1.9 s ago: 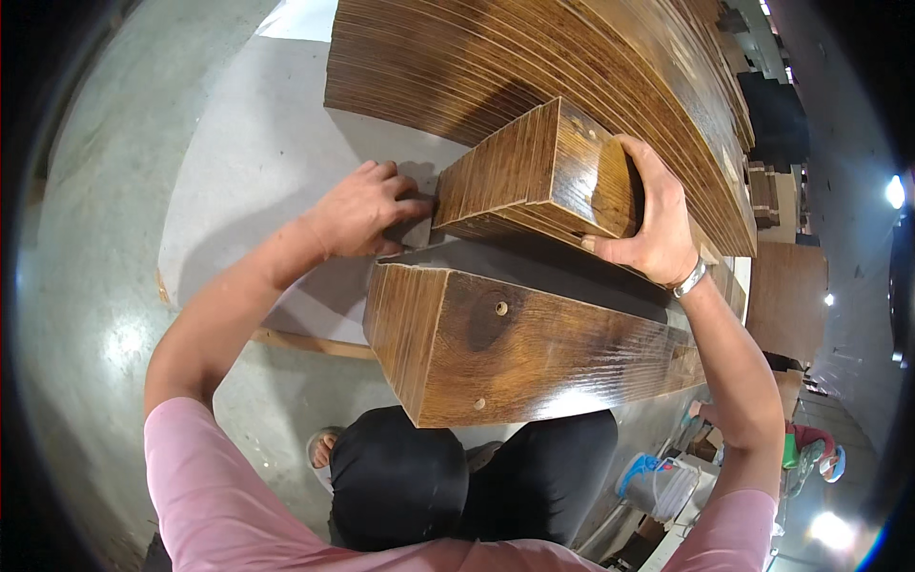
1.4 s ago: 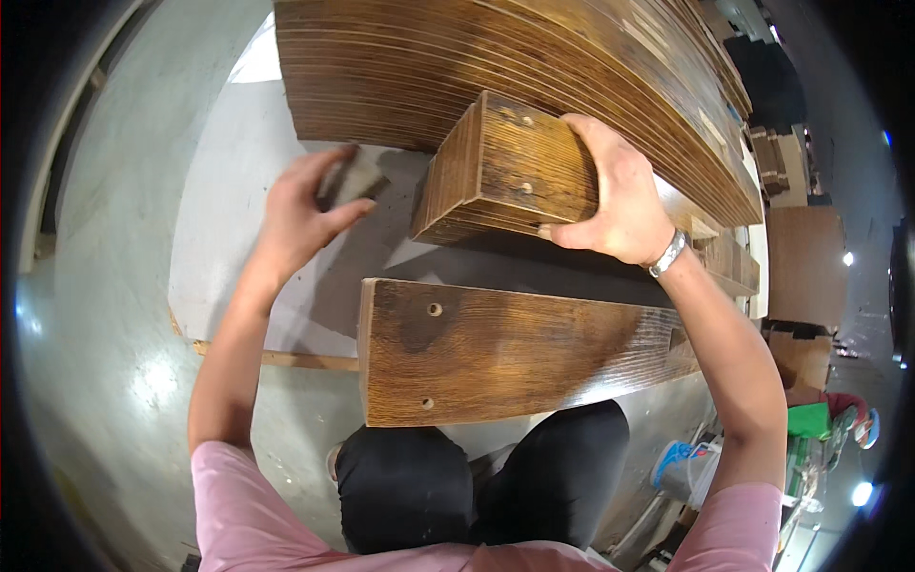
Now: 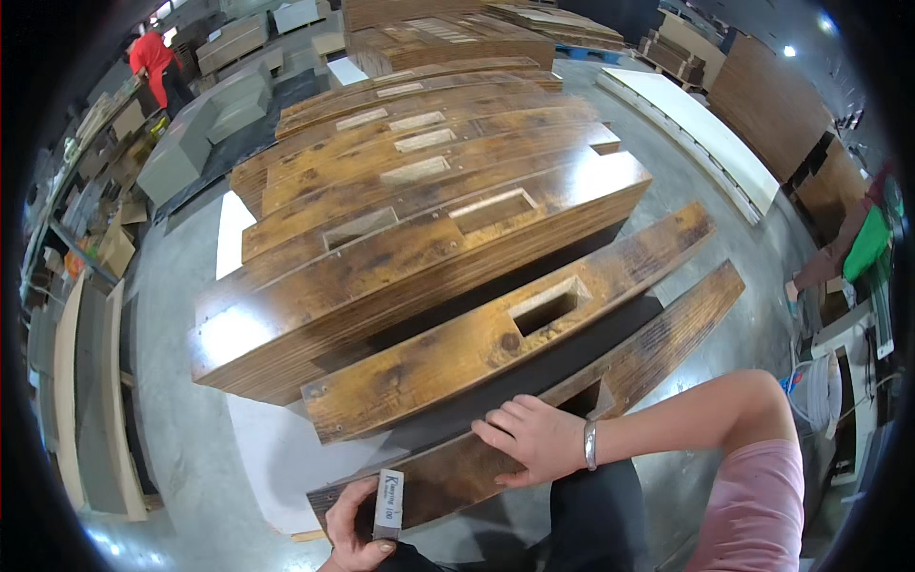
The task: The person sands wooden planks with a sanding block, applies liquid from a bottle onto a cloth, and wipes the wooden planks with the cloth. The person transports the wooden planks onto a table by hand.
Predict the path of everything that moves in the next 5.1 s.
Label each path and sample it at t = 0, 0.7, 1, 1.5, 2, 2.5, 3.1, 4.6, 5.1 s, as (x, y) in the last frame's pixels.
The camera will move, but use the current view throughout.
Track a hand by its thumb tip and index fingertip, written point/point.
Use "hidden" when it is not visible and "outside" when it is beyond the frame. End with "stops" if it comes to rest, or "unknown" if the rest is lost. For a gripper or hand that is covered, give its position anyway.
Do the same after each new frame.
grey sanding block: (387, 505) (448, 517) (482, 547) hidden hidden hidden hidden hidden hidden
left hand: (395, 548)/(366, 478) (455, 537)/(434, 485) (515, 563)/(457, 529) unknown
right hand: (502, 478)/(481, 426) (510, 480)/(486, 432) (512, 460)/(483, 419) (561, 524)/(533, 488) (613, 531)/(612, 502) outside unknown

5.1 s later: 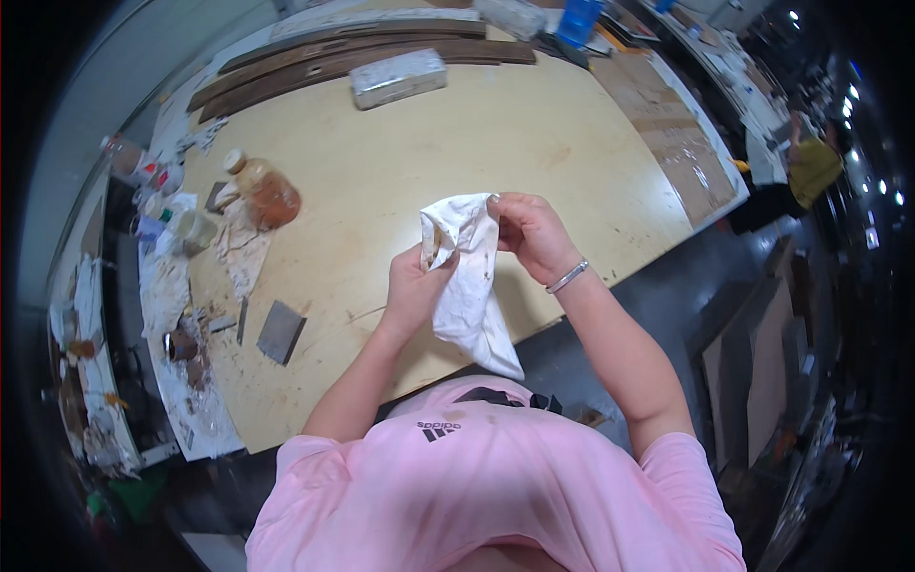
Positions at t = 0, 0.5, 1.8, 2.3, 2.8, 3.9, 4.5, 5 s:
white stained wiping cloth: (465, 279) (396, 316) (520, 321) (583, 385) (583, 386) (502, 359) (455, 399) (533, 374)
plastic bottle of amber liquid: (266, 190) (266, 190) (601, 313) (658, 434) (660, 427) (512, 239) (370, 242) (370, 242)
left hand: (456, 258)/(459, 253) (363, 304)/(367, 288) (559, 282)/(572, 269) (640, 376)/(644, 384) (629, 370)/(634, 380) (500, 320)/(519, 317) (489, 337)/(506, 339) (607, 395)/(607, 400)
right hand: (495, 206)/(485, 214) (292, 210)/(305, 157) (593, 343)/(617, 302) (642, 451)/(671, 430) (649, 439)/(672, 423) (506, 275)/(518, 210) (389, 241)/(393, 197) (605, 475)/(607, 473)

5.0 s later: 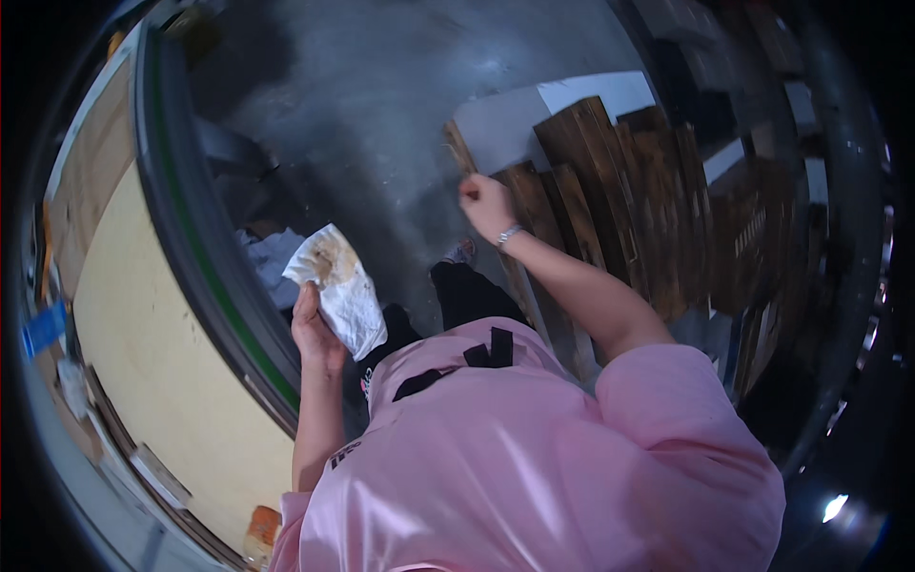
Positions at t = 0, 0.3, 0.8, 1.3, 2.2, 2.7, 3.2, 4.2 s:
white stained wiping cloth: (340, 286) (381, 255) (429, 204) (427, 201) (454, 185) (439, 186) (463, 177) (530, 251)
left hand: (309, 282)/(325, 261) (354, 236)/(371, 228) (429, 195)/(437, 194) (440, 196)/(444, 195) (469, 179)/(475, 181) (463, 179)/(465, 179) (467, 170)/(472, 173) (533, 245)/(531, 247)
right hand: (466, 195)/(464, 191) (504, 261)/(507, 261) (515, 214)/(523, 216) (500, 211)/(502, 215) (494, 213)/(500, 216) (488, 214)/(497, 214) (493, 213)/(501, 214) (524, 261)/(517, 250)

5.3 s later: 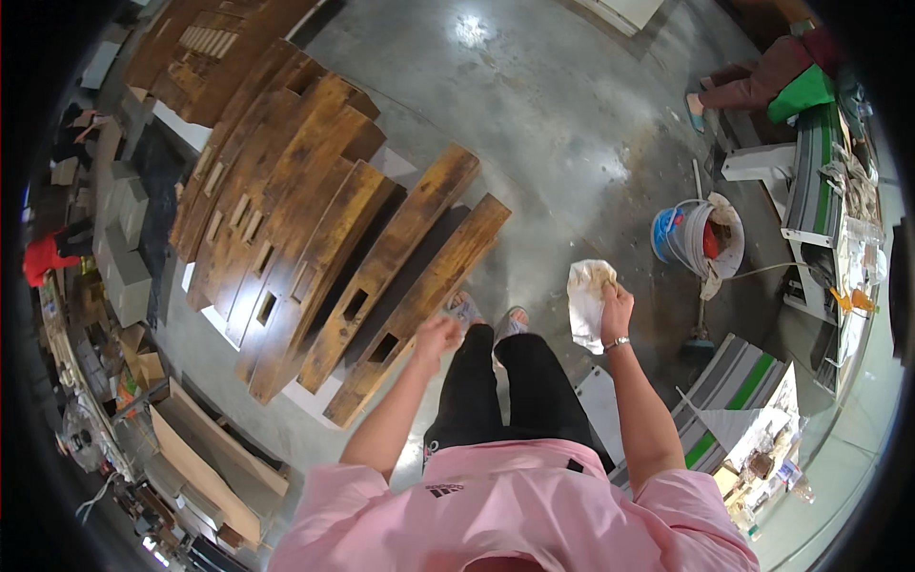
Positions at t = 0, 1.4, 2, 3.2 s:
white stained wiping cloth: (589, 300) (496, 149) (467, 142) (486, 168)
left hand: (452, 319)/(458, 324) (436, 175)/(430, 178) stops
right hand: (606, 284)/(599, 293) (502, 145)/(504, 148) (459, 158)/(453, 160) (483, 187)/(481, 194)

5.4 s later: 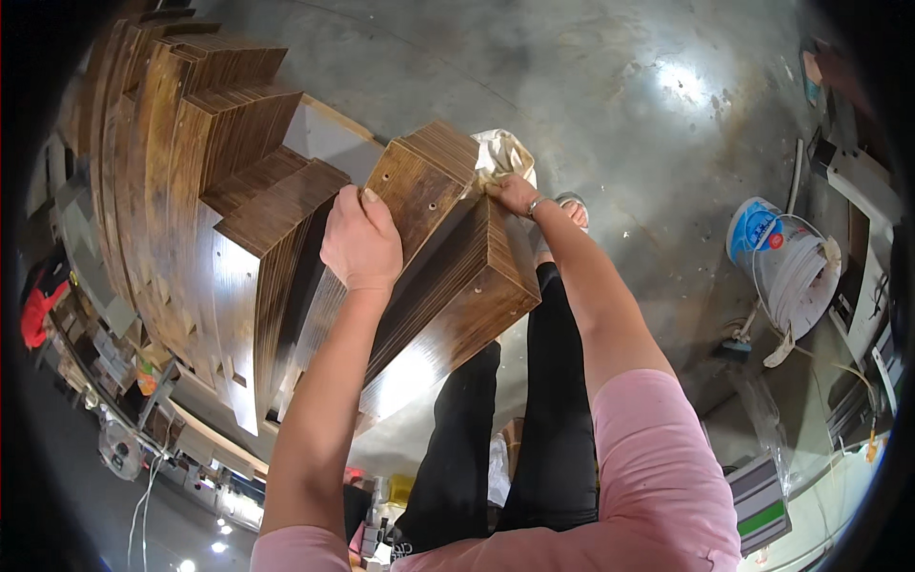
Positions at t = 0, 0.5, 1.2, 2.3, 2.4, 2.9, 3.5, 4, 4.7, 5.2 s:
white stained wiping cloth: (500, 157) (476, 206) (487, 196) (502, 326) (523, 330) (577, 367) (664, 414) (656, 239) (389, 555) outside
left hand: (371, 192)/(359, 193) (364, 192)/(352, 193) (369, 186)/(359, 193) (359, 187)/(348, 189) (362, 182)/(350, 186) (377, 207)/(347, 184) (286, 471)/(291, 477) (403, 520)/(403, 514) (483, 560)/(464, 550) outside
right hand: (484, 188)/(497, 199) (488, 237)/(487, 238) (494, 225)/(497, 223) (509, 369)/(501, 370) (551, 365)/(532, 353) (606, 411)/(595, 403) (676, 424)/(672, 406) (691, 327)/(689, 292) outside/(384, 565) outside

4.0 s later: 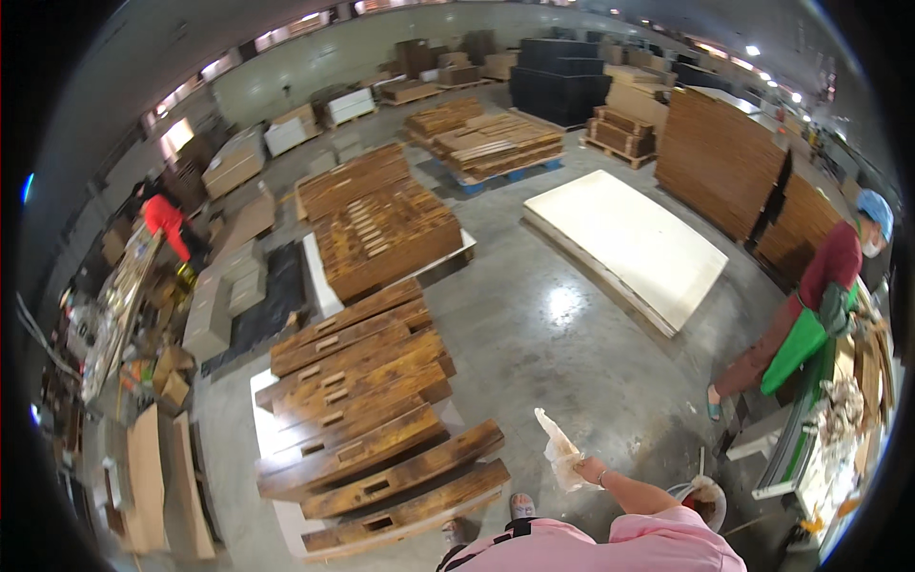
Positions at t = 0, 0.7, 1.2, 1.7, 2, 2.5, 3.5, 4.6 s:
white stained wiping cloth: (562, 453) (409, 545) outside outside hidden hidden hidden hidden
left hand: (408, 558)/(406, 559) outside outside unknown
right hand: (569, 467)/(573, 469) (409, 545)/(405, 545) outside outside outside unknown

